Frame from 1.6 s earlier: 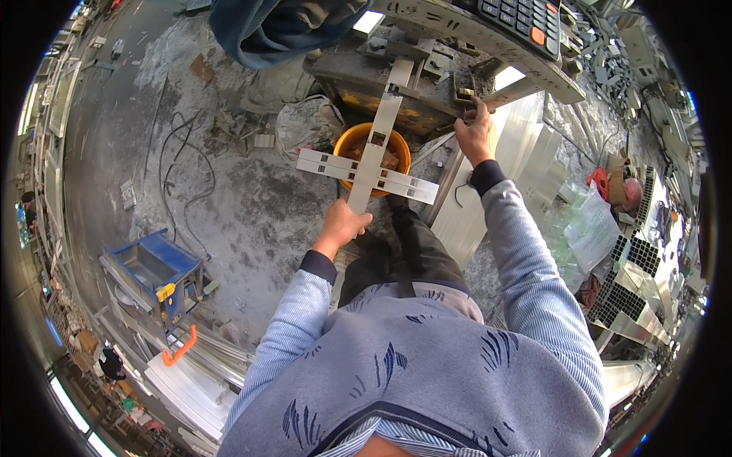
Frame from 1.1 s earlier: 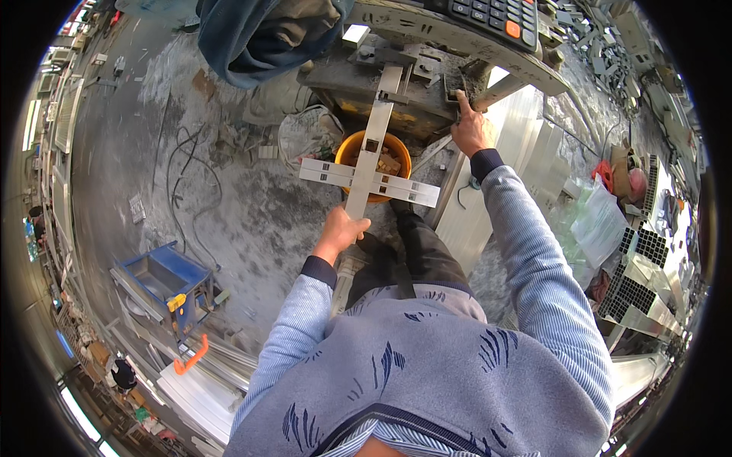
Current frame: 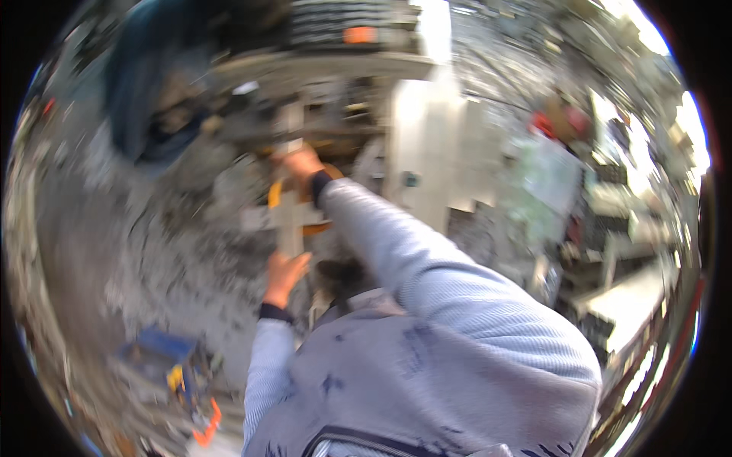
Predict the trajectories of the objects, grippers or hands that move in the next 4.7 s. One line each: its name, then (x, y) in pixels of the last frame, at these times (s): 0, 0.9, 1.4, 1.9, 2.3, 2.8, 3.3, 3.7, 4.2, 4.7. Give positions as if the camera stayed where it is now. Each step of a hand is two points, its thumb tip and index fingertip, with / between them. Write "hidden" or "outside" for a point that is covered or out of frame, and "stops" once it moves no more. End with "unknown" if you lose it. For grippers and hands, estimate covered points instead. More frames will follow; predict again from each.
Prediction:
aluminium tube with square punched holes: (292, 183) (278, 184) (282, 184) (295, 192) (297, 194) (302, 188) (275, 241) (144, 176) (140, 24) (302, 88)
left hand: (307, 255)/(300, 256) (291, 260)/(285, 254) (297, 257)/(293, 258) (313, 268)/(310, 267) (315, 266)/(311, 263) (321, 271)/(313, 266) (315, 346)/(303, 337) (280, 295)/(259, 264) (270, 277)/(268, 273) (274, 275)/(275, 271)
right hand: (273, 156)/(274, 153) (263, 161)/(273, 149) (264, 159)/(272, 146) (278, 166)/(281, 163) (282, 163)/(288, 165) (289, 166)/(290, 173) (283, 312)/(258, 289) (247, 301)/(219, 270) (235, 84)/(215, 35) (382, 194)/(379, 158)

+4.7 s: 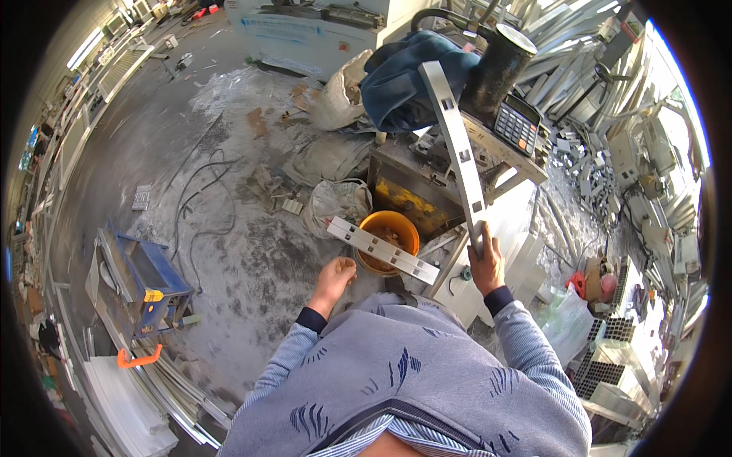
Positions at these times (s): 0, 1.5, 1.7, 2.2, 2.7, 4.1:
aluminium tube with square punched holes: (463, 154) (393, 247) (393, 245) (402, 237) stops
left hand: (353, 267)/(353, 265) (354, 309)/(344, 306) (361, 317)/(349, 302) (368, 318)/(356, 305) (368, 315)/(355, 298) (371, 311)/(359, 287)
right hand: (471, 248)/(485, 221) (412, 221)/(409, 216) (414, 212)/(412, 207) (421, 201)/(421, 193) (420, 203)/(419, 193) (422, 206)/(424, 198)

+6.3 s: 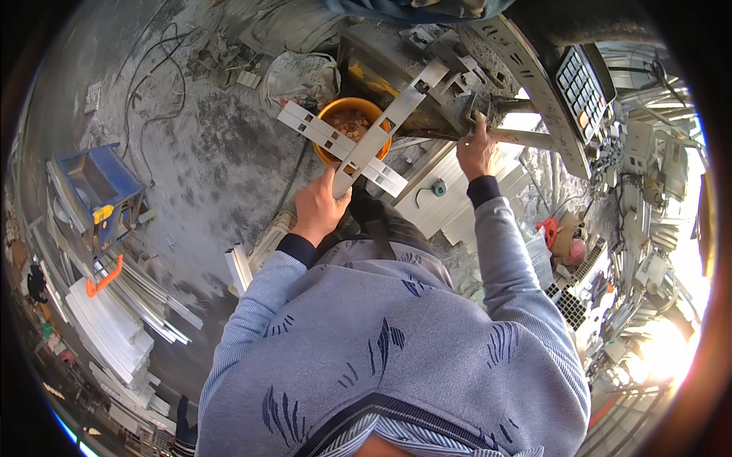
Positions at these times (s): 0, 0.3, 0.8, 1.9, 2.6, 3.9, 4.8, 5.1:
aluminium tube with square punched holes: (387, 126) (387, 125) (387, 126) (387, 128) (387, 128) (371, 143) outside (453, 65)
left hand: (350, 188)/(337, 164) (351, 188)/(337, 164) (352, 189)/(336, 171) (354, 189)/(337, 174) (355, 189)/(339, 172) (328, 226)/(325, 205) (275, 232)/(263, 202) (260, 225)/(256, 213)
right hand: (465, 137)/(474, 115) (407, 119)/(416, 105) (400, 90)/(395, 94) (404, 87)/(401, 94) (405, 91)/(401, 93) (372, 125)/(372, 123) (377, 43)/(424, 13) (445, 122)/(476, 102)

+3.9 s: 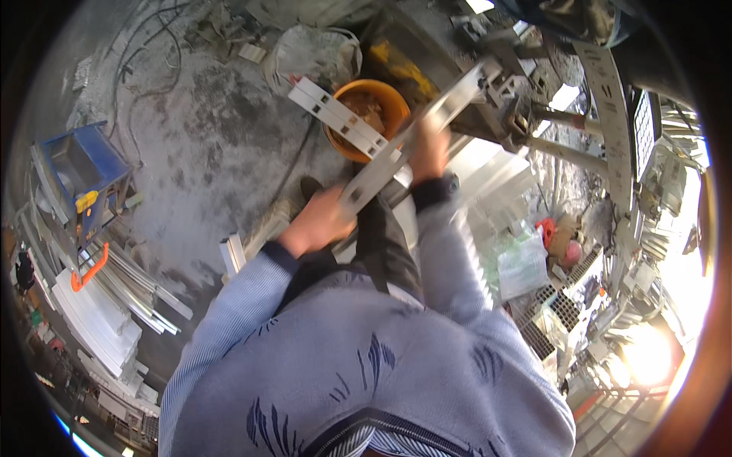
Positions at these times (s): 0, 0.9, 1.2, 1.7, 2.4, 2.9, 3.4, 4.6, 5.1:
aluminium tube with square punched holes: (412, 137) outside (538, 79) (421, 173) (364, 129) (337, 119) (339, 113) (349, 123) (349, 123)
left hand: (349, 225)/(346, 201) (296, 236)/(281, 200) (271, 222)/(265, 207) (269, 239)/(265, 232) (318, 311)/(315, 309) (328, 319)/(327, 318) (331, 320)/(331, 319) (292, 276)/(294, 278) (246, 230)/(242, 223)
right hand: (409, 116)/(407, 113) (482, 31)/(538, 17) (498, 127)/(535, 112) (446, 226)/(452, 196) (384, 150)/(384, 128) (377, 150)/(380, 137) (375, 150)/(386, 136) (389, 178)/(396, 160) (395, 195)/(393, 180)

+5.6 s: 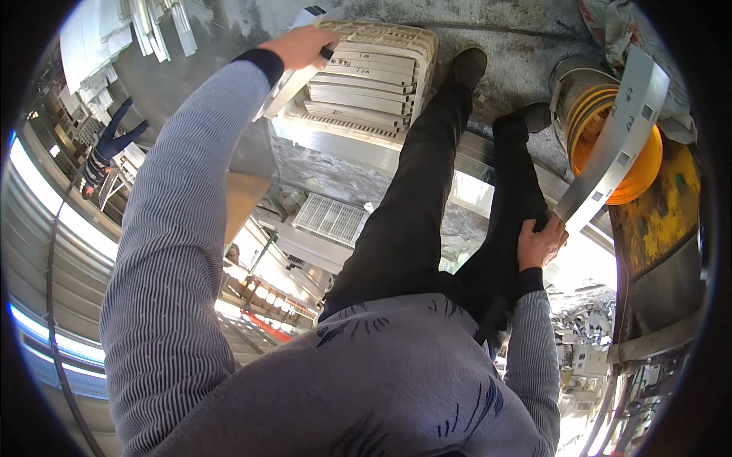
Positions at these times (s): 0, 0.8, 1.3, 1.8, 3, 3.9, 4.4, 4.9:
plain aluminium tube with handwritten mark: (293, 85) (246, 448) hidden hidden (627, 299) (640, 293) (635, 344) (634, 353)
right hand: (536, 222)/(549, 214) (472, 177)/(511, 111) unknown

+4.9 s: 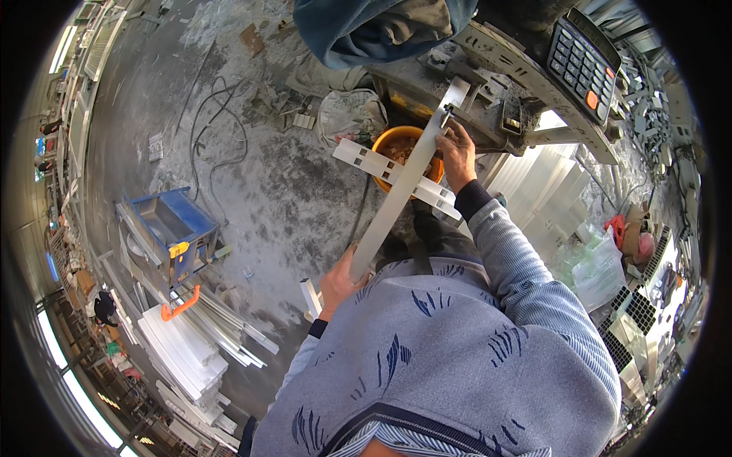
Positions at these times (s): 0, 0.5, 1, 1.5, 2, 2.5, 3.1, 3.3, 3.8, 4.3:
left hand: (367, 271)/(356, 246) (366, 273)/(354, 247) (365, 273)/(351, 249) (368, 274)/(354, 250) (371, 272)/(356, 249) (373, 266)/(360, 246) (375, 251)/(362, 230) (380, 256)/(368, 235) (378, 250)/(364, 228) (375, 253)/(363, 231)
right hand: (436, 136)/(441, 120) (438, 137)/(446, 120) (439, 138)/(443, 125) (444, 137)/(446, 133) (446, 136)/(450, 132) (448, 139)/(458, 134) (451, 140)/(460, 130) (506, 161)/(519, 151) (580, 117)/(577, 122) (578, 117)/(577, 122)

